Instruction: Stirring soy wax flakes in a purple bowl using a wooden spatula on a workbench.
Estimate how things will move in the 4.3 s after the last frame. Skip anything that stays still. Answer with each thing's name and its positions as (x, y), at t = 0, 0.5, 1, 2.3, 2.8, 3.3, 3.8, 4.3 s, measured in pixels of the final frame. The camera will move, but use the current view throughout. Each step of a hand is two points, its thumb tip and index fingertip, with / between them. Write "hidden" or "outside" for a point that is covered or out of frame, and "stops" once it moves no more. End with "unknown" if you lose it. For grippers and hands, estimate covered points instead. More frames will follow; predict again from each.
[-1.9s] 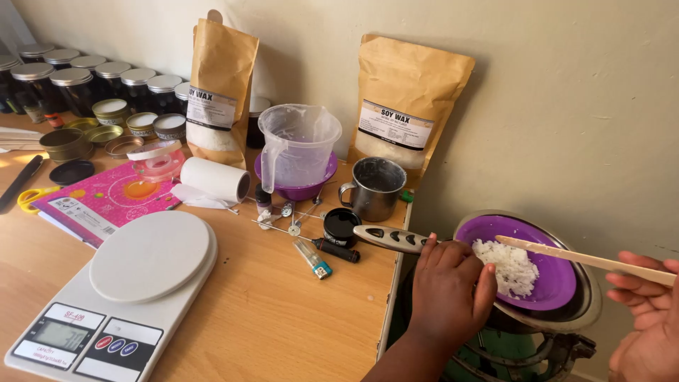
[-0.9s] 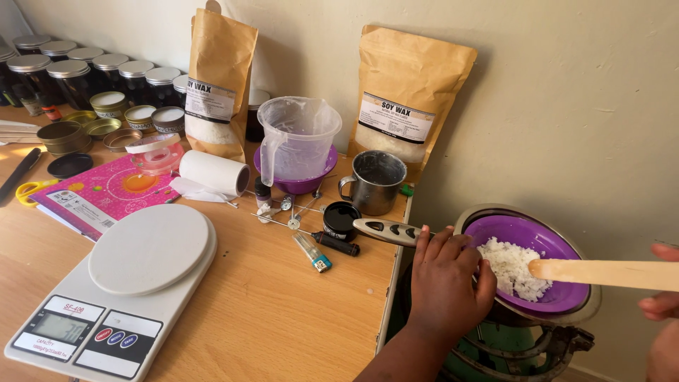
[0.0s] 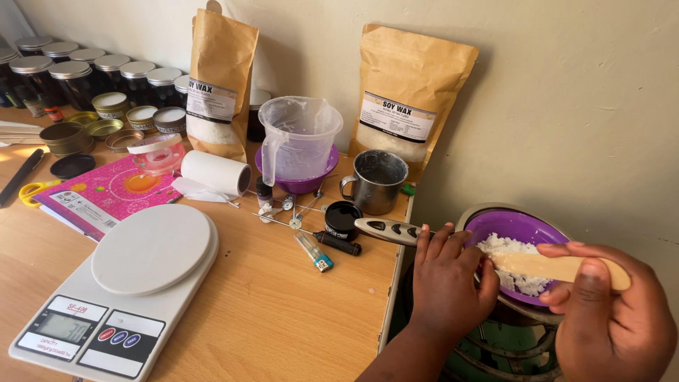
wooden spatula: (557, 268) (559, 258) (551, 271) (560, 264) (562, 265) (575, 269) (593, 262) (586, 260)
left hand: (487, 264)/(479, 258) (483, 266)/(478, 259) (488, 267)/(479, 258) (487, 268)/(480, 265) (488, 268)/(481, 266) (488, 267)/(481, 265) (487, 267)/(482, 265) (490, 269)/(479, 238)
right hand: (590, 258)/(574, 251) (571, 254)/(550, 249) (579, 256)/(562, 254) (568, 259)/(562, 259) (566, 261)/(559, 261) (600, 257)/(590, 263) (654, 258)/(628, 251) (637, 250)/(620, 246)

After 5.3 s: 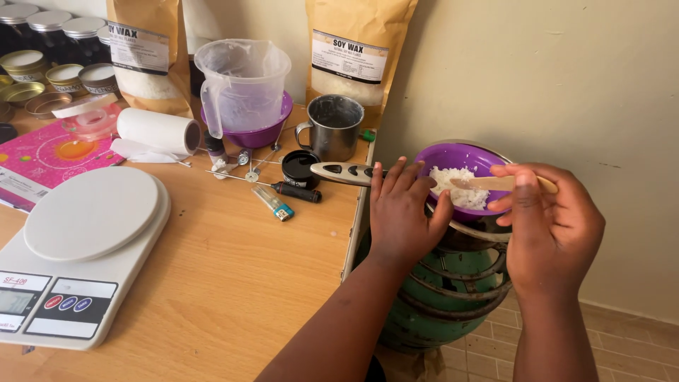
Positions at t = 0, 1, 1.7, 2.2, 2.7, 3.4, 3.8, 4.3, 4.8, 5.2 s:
wooden spatula: (503, 184) (516, 175) (567, 175) (528, 182) (546, 178) (553, 180) (565, 185) (567, 201) (548, 193) (543, 190)
left hand: (446, 196)/(434, 185) (452, 198)/(436, 191) (451, 200)/(435, 191) (450, 201)/(435, 190) (448, 198)/(429, 167) (449, 199)/(427, 167) (451, 199)/(431, 167) (427, 190)/(422, 201) (397, 198)/(379, 201) (374, 174)/(370, 176)
right hand: (525, 172)/(509, 173) (541, 163)/(528, 162) (621, 163)/(600, 162) (573, 162)/(553, 166) (593, 160)/(573, 163) (624, 174)/(612, 155) (621, 176)/(630, 159) (585, 191)/(581, 181) (551, 187)/(542, 198) (545, 187)/(536, 187)

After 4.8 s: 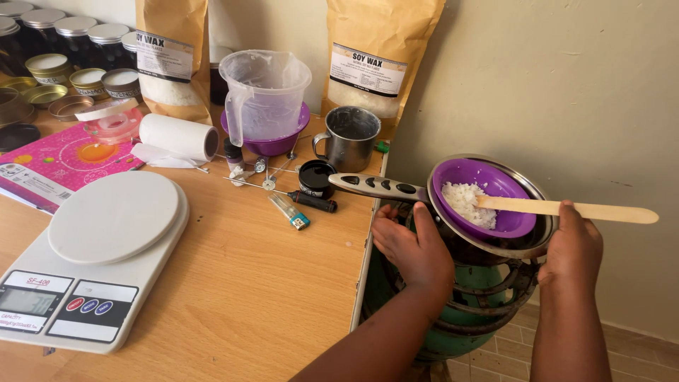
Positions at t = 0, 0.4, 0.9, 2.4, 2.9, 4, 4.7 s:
wooden spatula: (564, 209) (559, 205) (563, 203) (591, 196) (521, 172) (300, 197) (289, 196)
purple bowl of wax flakes: (484, 198) (484, 196) (489, 195) (502, 195) (399, 181) (191, 210) (195, 207)
steel saucepan with handle: (491, 210) (491, 209) (496, 209) (505, 211) (403, 199) (225, 228) (201, 226)
left hand: (416, 209)/(396, 211) (393, 184)/(387, 186) (377, 165)/(380, 166) (347, 161)/(356, 178) (223, 150)/(237, 173) (13, 158)/(38, 184) (32, 174)/(20, 205)
right hand: (567, 203)/(557, 213) (562, 203)/(552, 203) (561, 201)/(555, 199) (575, 205)/(582, 218) (503, 176)/(509, 181) (286, 238)/(304, 206) (258, 234)/(298, 197)

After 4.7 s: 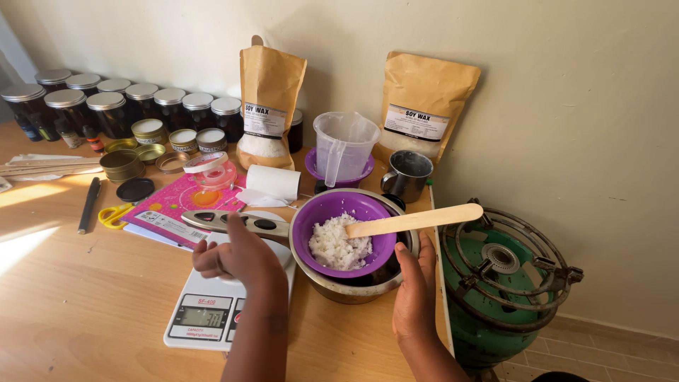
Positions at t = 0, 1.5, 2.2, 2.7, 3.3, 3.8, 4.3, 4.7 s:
wooden spatula: (414, 221) (372, 171) (369, 172) (359, 191) (369, 167) (341, 186) (367, 203) (372, 190)
left hand: (229, 217)/(211, 241) (310, 223)/(297, 217) (298, 236)/(293, 218) (300, 232)/(299, 217) (307, 226)/(306, 214) (305, 226)/(305, 212) (302, 228)/(305, 202) (302, 226)/(305, 202)
right hand: (402, 246)/(412, 221) (374, 137)/(371, 148) (377, 125)/(378, 142) (359, 145)/(361, 155) (383, 138)/(384, 137) (349, 159)/(349, 161) (369, 158)/(371, 170) (374, 155)/(375, 168)

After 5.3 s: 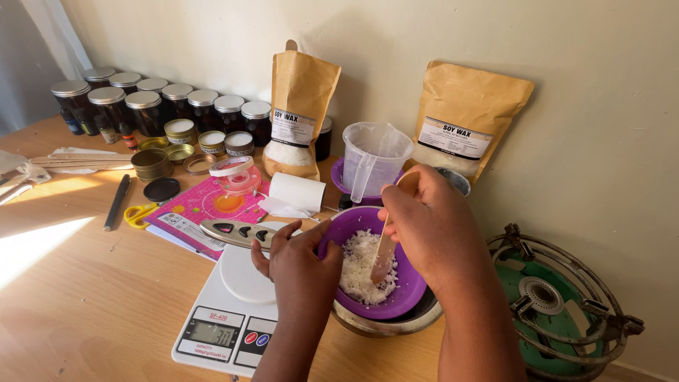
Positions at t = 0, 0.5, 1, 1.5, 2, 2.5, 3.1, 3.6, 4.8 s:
wooden spatula: (390, 231) (405, 215) (391, 217) (403, 212) (378, 236) (389, 241) (390, 216) (371, 228) (412, 229)
right hand: (393, 195)/(393, 208) (419, 183)/(411, 183) (398, 191)/(394, 193) (411, 159)/(412, 182) (377, 191)/(379, 213) (394, 193)/(393, 214) (397, 195)/(398, 205) (381, 206)/(379, 215) (426, 193)/(419, 195)

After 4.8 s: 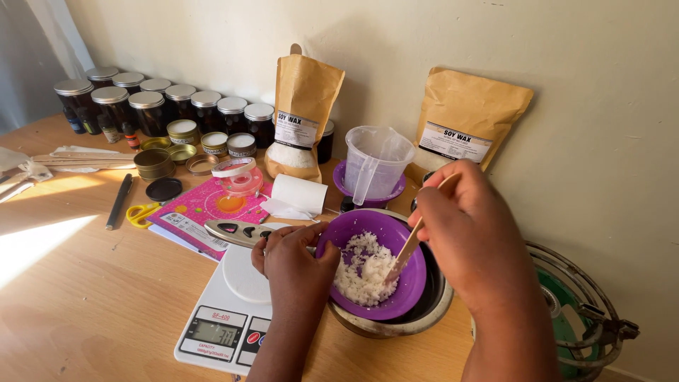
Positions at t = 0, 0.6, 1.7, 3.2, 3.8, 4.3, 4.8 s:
wooden spatula: (416, 231) (388, 220) (403, 243) (400, 215) (409, 209) (384, 224) (411, 209)
right hand: (430, 196)/(423, 198) (395, 180)/(393, 201) (406, 213)/(411, 233) (416, 189)/(396, 194) (429, 166)/(424, 180) (390, 190)/(390, 208) (417, 165)/(419, 205)

